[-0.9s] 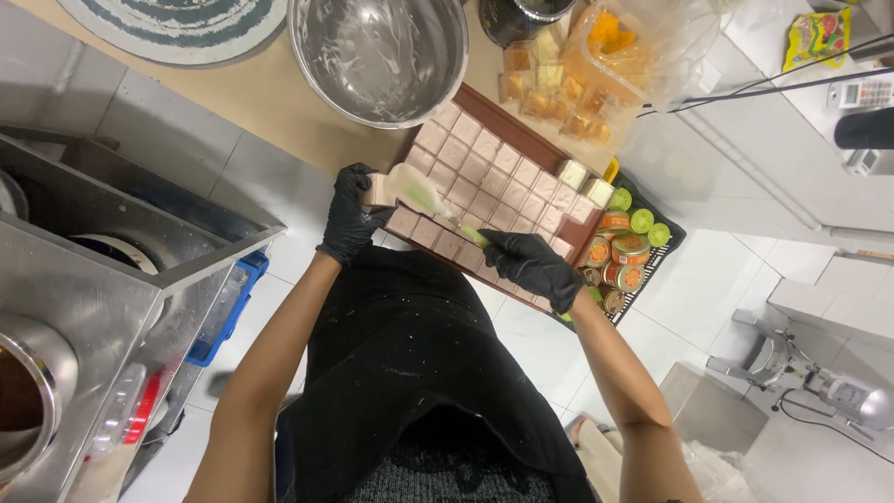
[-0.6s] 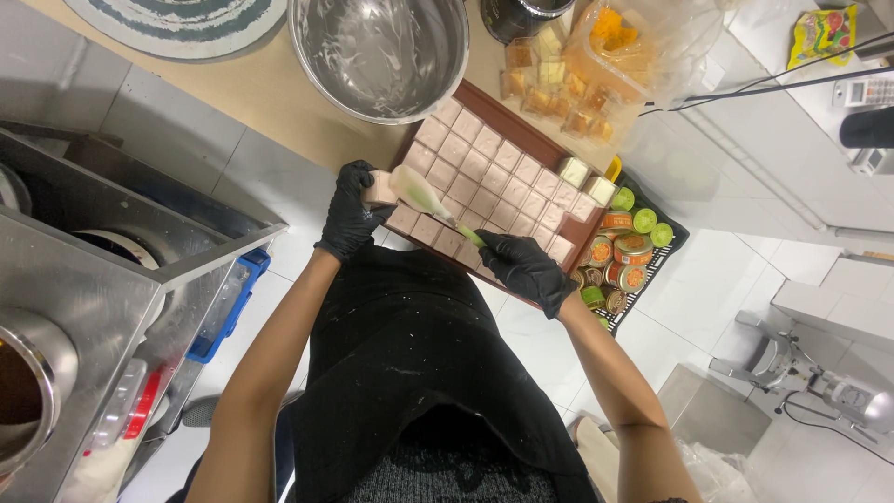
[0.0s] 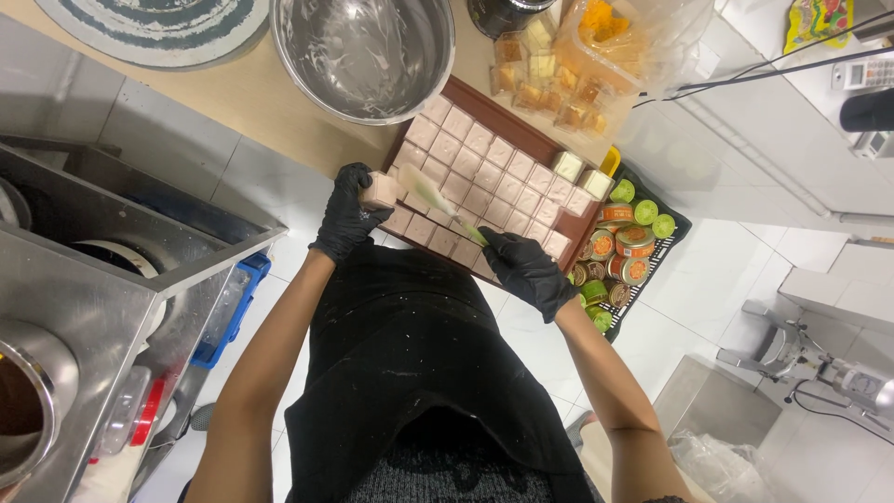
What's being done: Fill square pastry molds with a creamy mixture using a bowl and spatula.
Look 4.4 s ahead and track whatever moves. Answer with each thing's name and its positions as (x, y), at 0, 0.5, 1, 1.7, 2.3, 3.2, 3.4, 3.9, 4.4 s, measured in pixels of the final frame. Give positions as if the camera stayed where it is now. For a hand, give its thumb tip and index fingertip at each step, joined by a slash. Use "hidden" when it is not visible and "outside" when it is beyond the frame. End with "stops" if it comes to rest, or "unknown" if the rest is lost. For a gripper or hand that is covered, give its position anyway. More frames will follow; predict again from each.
spatula with green handle: (454, 214) (453, 214) (460, 217) (460, 219) (456, 218) (398, 63) (415, 53) stops
square mold filled with pink cream: (380, 190) (379, 191) (378, 187) (386, 179) (380, 174) (357, 177) (389, 202) (553, 248) (581, 243)
left hand: (391, 214)/(367, 183) (392, 216)/(368, 183) (390, 212)/(368, 169) (402, 204)/(378, 165) (396, 196)/(372, 161) (361, 222)/(347, 146) (397, 235)/(384, 169) (539, 272)/(562, 225) (384, 165)/(370, 139)
right hand: (486, 252)/(478, 228) (488, 253)/(479, 228) (493, 257)/(485, 231) (495, 262)/(485, 232) (493, 258)/(481, 226) (443, 117)/(434, 96) (466, 179)/(476, 116) (543, 274)/(568, 234) (571, 257)/(593, 234)

